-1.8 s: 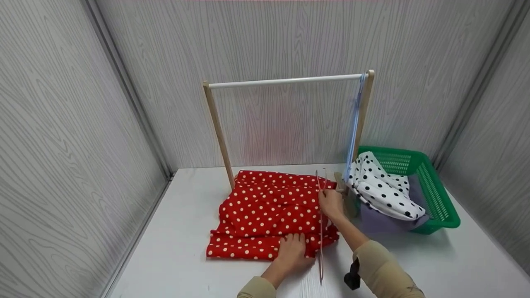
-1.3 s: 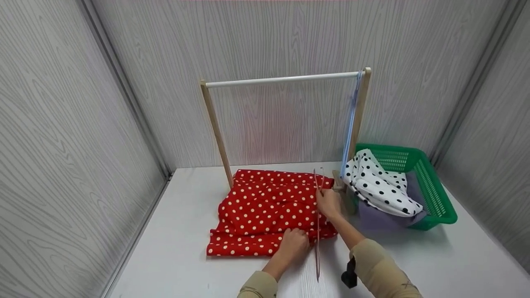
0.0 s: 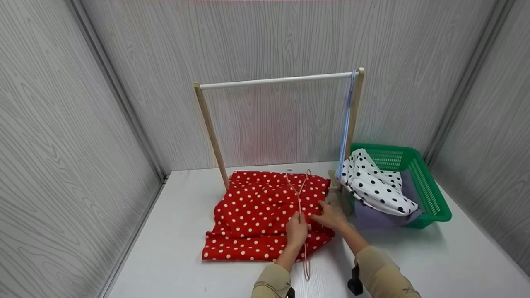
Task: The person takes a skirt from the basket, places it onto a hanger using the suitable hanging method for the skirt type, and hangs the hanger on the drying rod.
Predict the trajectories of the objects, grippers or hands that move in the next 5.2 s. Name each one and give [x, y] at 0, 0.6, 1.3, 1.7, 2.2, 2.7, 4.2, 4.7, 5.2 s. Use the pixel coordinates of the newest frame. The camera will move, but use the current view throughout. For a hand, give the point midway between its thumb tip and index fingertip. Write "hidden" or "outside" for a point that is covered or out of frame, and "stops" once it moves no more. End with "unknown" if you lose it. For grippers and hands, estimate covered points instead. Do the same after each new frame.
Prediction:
red polka-dot skirt: [268, 215] [268, 216] [271, 214] [275, 213] [284, 211] stops
pink wire hanger: [301, 217] [301, 217] [295, 216] [295, 215] [284, 215] [285, 211] [277, 197] [273, 197] [271, 195]
left hand: [302, 213] [301, 210] [296, 212] [295, 214] [284, 212] [285, 210] [277, 192] [274, 193] [271, 194]
right hand: [311, 203] [304, 220] [310, 200] [313, 196] [324, 194] [328, 206] [319, 221] stops

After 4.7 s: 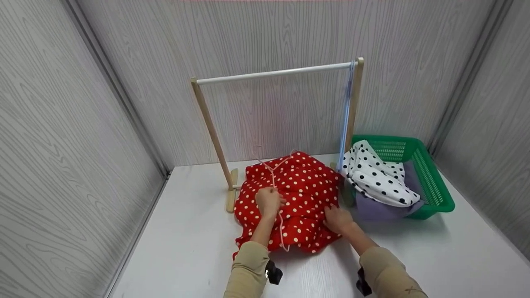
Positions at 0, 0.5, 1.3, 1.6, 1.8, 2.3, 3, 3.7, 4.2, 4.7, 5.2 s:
red polka-dot skirt: [290, 204] [289, 203] [284, 198] [285, 194] [284, 193] [280, 191] [269, 190] [257, 168] [252, 166] [248, 166] [245, 168]
pink wire hanger: [274, 190] [272, 189] [274, 177] [278, 170] [279, 169] [269, 168] [260, 161] [242, 134] [239, 129] [233, 131] [230, 134]
left hand: [275, 187] [272, 187] [274, 177] [278, 167] [279, 167] [270, 166] [260, 156] [241, 127] [237, 123] [230, 124] [230, 130]
right hand: [323, 214] [322, 215] [304, 214] [298, 211] [294, 210] [307, 211] [423, 193] [422, 204] stops

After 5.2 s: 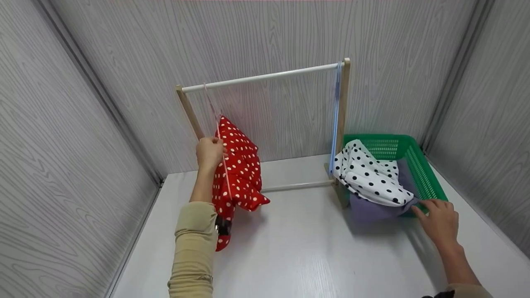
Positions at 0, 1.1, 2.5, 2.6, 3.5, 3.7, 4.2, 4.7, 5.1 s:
red polka-dot skirt: [237, 174] [228, 173] [223, 180] stops
pink wire hanger: [219, 141] [201, 140] stops
white skirt with black dots: [369, 176] [369, 176] [369, 176] [369, 176] [369, 176] [377, 205] [373, 189] [373, 189] [371, 193]
left hand: [219, 137] [201, 150] [333, 206] [343, 203] [398, 242] [394, 240] [377, 203] [358, 197] [347, 202]
right hand: [414, 202] [414, 201] [418, 203] [418, 203] [427, 255] [427, 254] [426, 235] [424, 224] [425, 226]

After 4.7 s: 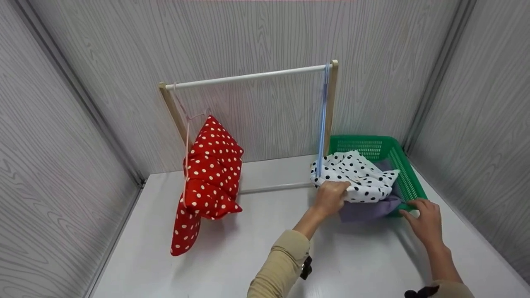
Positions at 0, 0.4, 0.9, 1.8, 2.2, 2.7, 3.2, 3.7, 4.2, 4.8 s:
white skirt with black dots: [354, 176] [352, 181] [340, 198] [305, 203] [296, 206] [293, 209] [294, 208] [298, 208] [300, 210] [292, 208]
left hand: [344, 184] [336, 189] [318, 209] [271, 223] [255, 219] [252, 230] [253, 215] [254, 202] [258, 193] [262, 195]
right hand: [401, 204] [401, 205] [405, 217] [403, 210] [402, 210] [409, 209] [410, 209] [415, 205] [381, 199] [286, 208]

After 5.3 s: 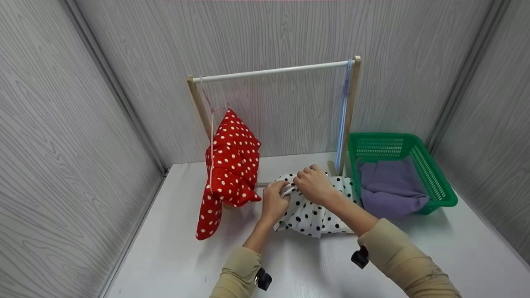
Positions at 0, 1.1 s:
white skirt with black dots: [315, 207] [316, 185]
left hand: [284, 186] [270, 183]
right hand: [298, 178] [306, 142]

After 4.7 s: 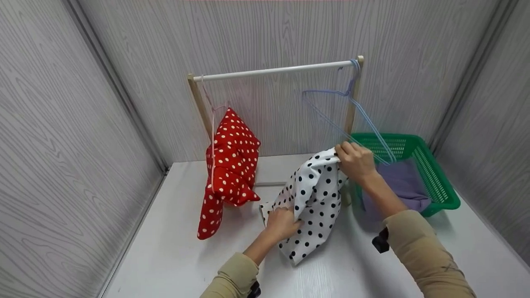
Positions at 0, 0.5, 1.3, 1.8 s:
white skirt with black dots: [313, 203] [313, 209] [312, 190] [304, 168]
left hand: [294, 216] [299, 226] [286, 200] [275, 145]
right hand: [337, 145] [339, 158] [341, 155] [339, 177]

